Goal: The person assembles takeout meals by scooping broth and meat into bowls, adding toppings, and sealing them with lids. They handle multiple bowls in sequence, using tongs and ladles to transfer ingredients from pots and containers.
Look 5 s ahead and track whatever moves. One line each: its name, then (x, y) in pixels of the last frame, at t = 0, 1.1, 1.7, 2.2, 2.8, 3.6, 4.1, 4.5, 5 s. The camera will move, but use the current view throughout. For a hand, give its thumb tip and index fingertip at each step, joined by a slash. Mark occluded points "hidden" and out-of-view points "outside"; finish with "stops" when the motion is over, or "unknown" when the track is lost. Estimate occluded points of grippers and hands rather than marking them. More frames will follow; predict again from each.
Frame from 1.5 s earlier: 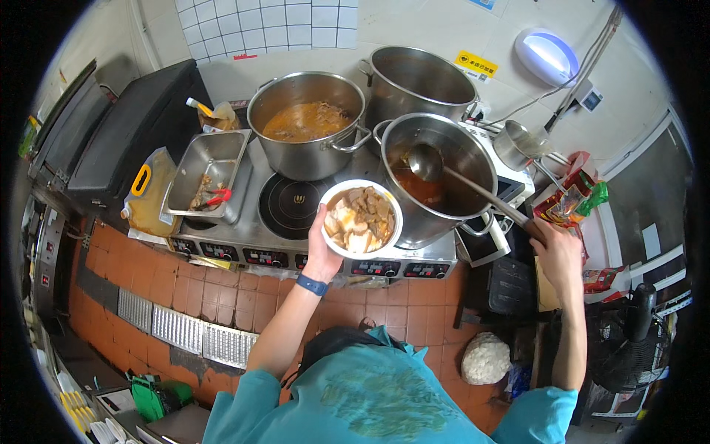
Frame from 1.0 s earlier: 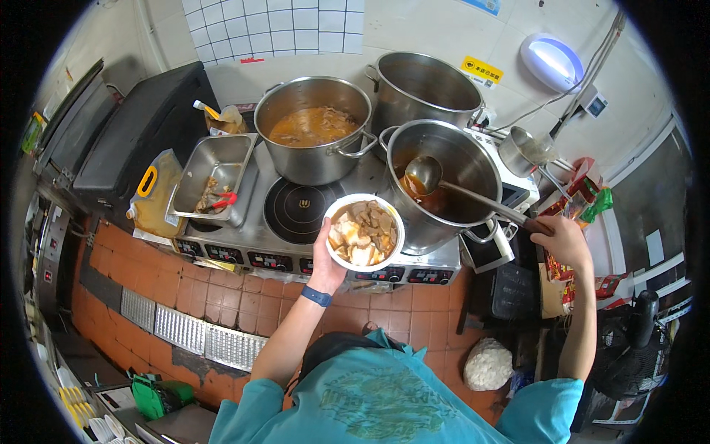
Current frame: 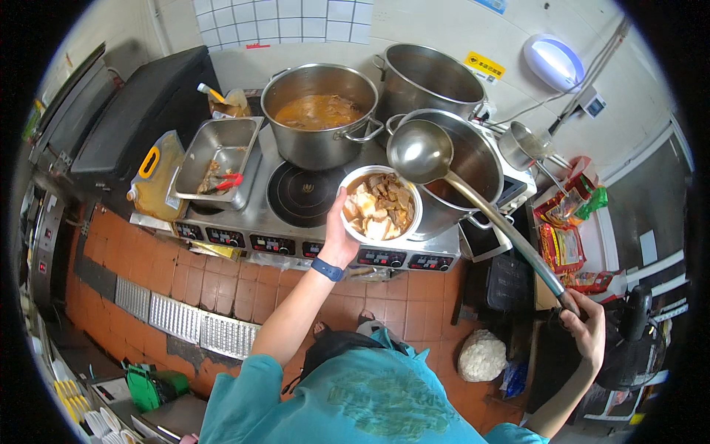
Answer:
white takeout bowl of meat and broth: (379, 205) (260, 402) outside outside outside outside stops
left hand: (343, 188)/(361, 185) (241, 397)/(247, 370) outside outside outside outside outside outside outside
right hand: (563, 313)/(570, 293) (380, 226)/(370, 198) outside outside outside outside outside outside outside

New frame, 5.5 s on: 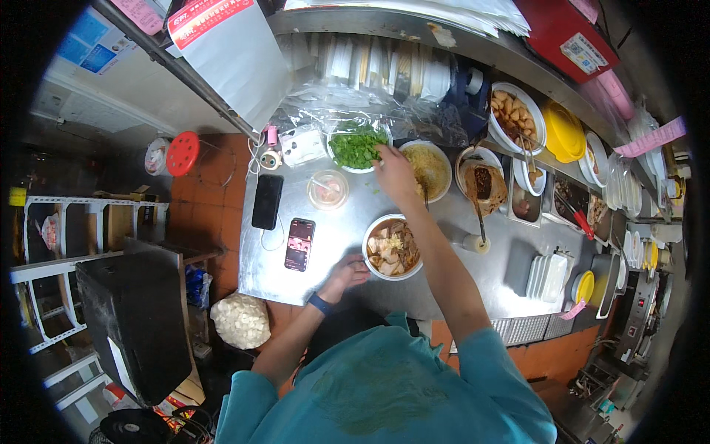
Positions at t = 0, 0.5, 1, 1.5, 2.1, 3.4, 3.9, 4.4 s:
white takeout bowl of meat and broth: (394, 246) (394, 246) (394, 246) (394, 246) (394, 246) (411, 267) (434, 276) (460, 280)
pinch of chopped cilantro: hidden hidden (386, 151) (407, 246) (392, 246) (393, 256) (416, 266) (441, 272)
left hand: (360, 262)/(362, 257) (367, 262)/(366, 256) (368, 262)/(366, 253) (369, 265)/(369, 251) (357, 267)/(356, 254) (381, 285)/(375, 278) (402, 290)/(397, 285) (426, 290)/(421, 285)
right hand: (380, 165)/(382, 150) (362, 149)/(364, 136) (384, 147)/(384, 142) (409, 244)/(409, 232) (367, 148)/(367, 141) (485, 290)/(486, 288) (497, 287)/(499, 285) (526, 274)/(526, 273)

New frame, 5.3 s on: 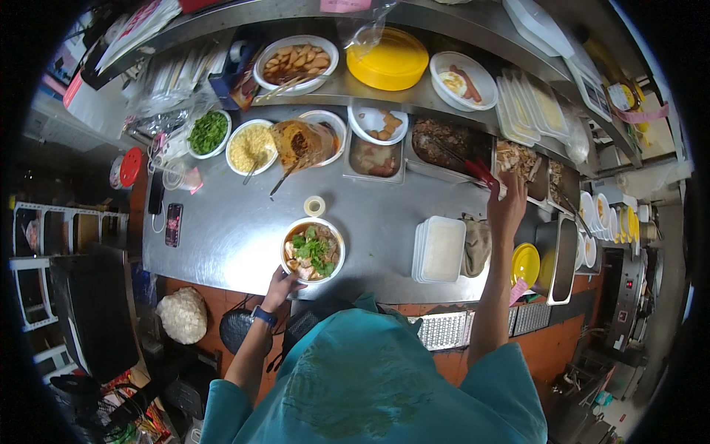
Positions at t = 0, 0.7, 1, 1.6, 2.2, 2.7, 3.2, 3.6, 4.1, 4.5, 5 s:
pinch of chopped cilantro: (315, 251) (335, 247) (336, 246) (346, 248) (324, 251) stops
red-handled metal tongs: (470, 165) (483, 177) (407, 236) (322, 248) (333, 240) (326, 227) (323, 237) (331, 237) (325, 234) (335, 254) (327, 237)
left hand: (296, 273)/(295, 262) (312, 269)/(311, 262) (315, 269)/(314, 261) (321, 269)/(320, 265) stops
right hand: (492, 181)/(501, 176) (493, 190)/(499, 194) (440, 259)/(442, 247) (344, 247)/(350, 241) (362, 243)/(367, 235) (353, 230)/(356, 226) (352, 235)/(350, 231) (368, 238)/(368, 237) (349, 227)/(356, 223) (368, 256)/(370, 253) (363, 238)/(361, 235)

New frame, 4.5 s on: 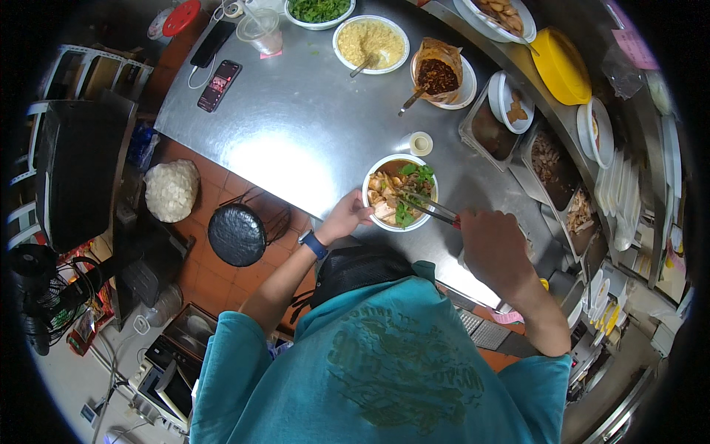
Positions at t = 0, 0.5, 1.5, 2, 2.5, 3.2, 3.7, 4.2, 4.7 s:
white takeout bowl of meat and broth: (399, 192) (399, 193) (401, 192) (397, 192) (384, 184) (360, 170) (357, 169) (361, 171) (364, 175)
pinch of chopped cilantro: (409, 201) (412, 202) (412, 203) (409, 202) (393, 193) (368, 181) (366, 178) (367, 182) (372, 187)
red-handled metal tongs: (434, 210) (436, 188) (439, 186) (531, 234) (553, 194) hidden hidden hidden (555, 195)
round yellow plastic lid: (562, 67) (562, 67) (562, 67) (562, 67) (562, 67) (557, 59) (556, 61) (567, 61) (448, 209)
left hand: (372, 207)/(371, 202) (372, 207)/(370, 203) (372, 206)/(372, 201) (370, 206)/(368, 200) (354, 193)/(349, 190) (325, 177)/(322, 175) (323, 173)/(318, 171) (326, 173)/(323, 170) (327, 168)/(336, 154)
right hand: (471, 232)/(472, 229) (476, 213)/(473, 207) (474, 208)/(475, 212) (530, 262)/(528, 258) (545, 197)/(550, 212) (557, 78)/(561, 71) (557, 86)/(558, 79) (580, 96)/(581, 85) (461, 250)/(473, 241)

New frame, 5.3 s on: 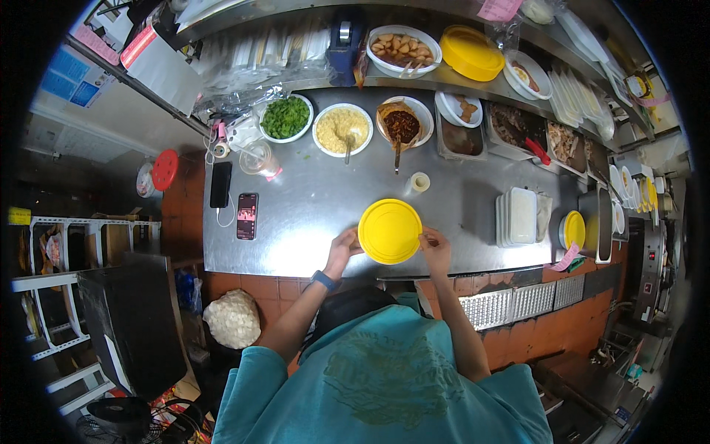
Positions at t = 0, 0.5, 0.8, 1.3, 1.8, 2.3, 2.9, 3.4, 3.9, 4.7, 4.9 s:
white takeout bowl of meat and broth: (389, 233) (391, 235) (389, 235) (388, 240) (395, 228) (394, 226) (463, 243) (564, 250) hidden hidden hidden
round yellow plastic lid: (390, 231) (391, 231) (389, 233) (389, 238) (394, 224) (394, 224) (465, 241) (567, 248) hidden hidden hidden
long pink order ticket: (499, 9) (499, 9) (499, 9) (499, 9) (499, 9) outside (482, 236) (553, 260) (651, 148) hidden hidden
left hand: (355, 234)/(362, 229) (361, 230)/(361, 227) (368, 211)/(370, 210) (363, 244)/(364, 242) (385, 244)/(381, 229) (385, 234)/(381, 231) (452, 255)/(445, 242) (564, 246)/(556, 233) (663, 170)/(666, 154) (590, 228)/(591, 217) (500, 251)/(497, 242)
right hand: (422, 236)/(423, 228) (420, 235)/(419, 230) (407, 208)/(408, 206) (404, 257)/(400, 252) (410, 245)/(413, 236) outside (499, 241)/(507, 252) (580, 240)/(569, 223) unknown

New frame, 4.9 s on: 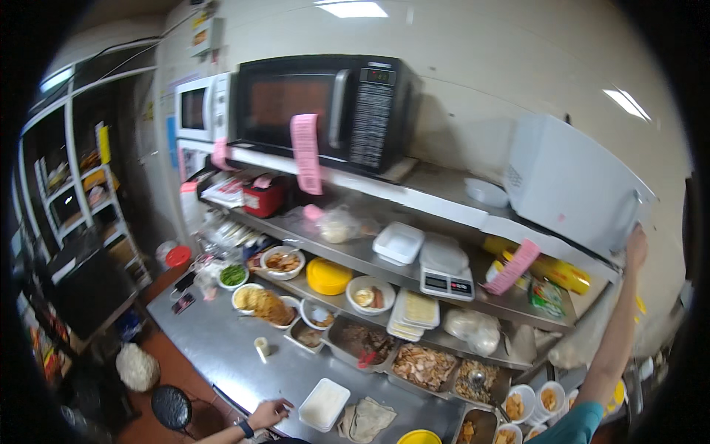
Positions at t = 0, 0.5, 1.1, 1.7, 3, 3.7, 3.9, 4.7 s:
pink order ticket with QR code: (264, 181) (264, 181) (254, 199) (206, 345) (169, 314) (173, 300) (183, 298) (191, 281)
small pink ticket stub: hidden hidden hidden hidden (188, 298) (190, 282) stops
left hand: (287, 412)/(292, 407) (247, 237)/(243, 243) (245, 227)/(243, 225) (209, 339)/(214, 340) (176, 305)/(178, 308) (172, 282)/(178, 283) (183, 281)/(192, 285) (192, 263)/(207, 263)
right hand: (636, 223)/(633, 231) (546, 372)/(545, 370) (238, 368)/(244, 362) (203, 347)/(207, 349) (197, 297)/(196, 299) (173, 306)/(175, 308) (182, 308)/(182, 312) (268, 245)/(267, 251)

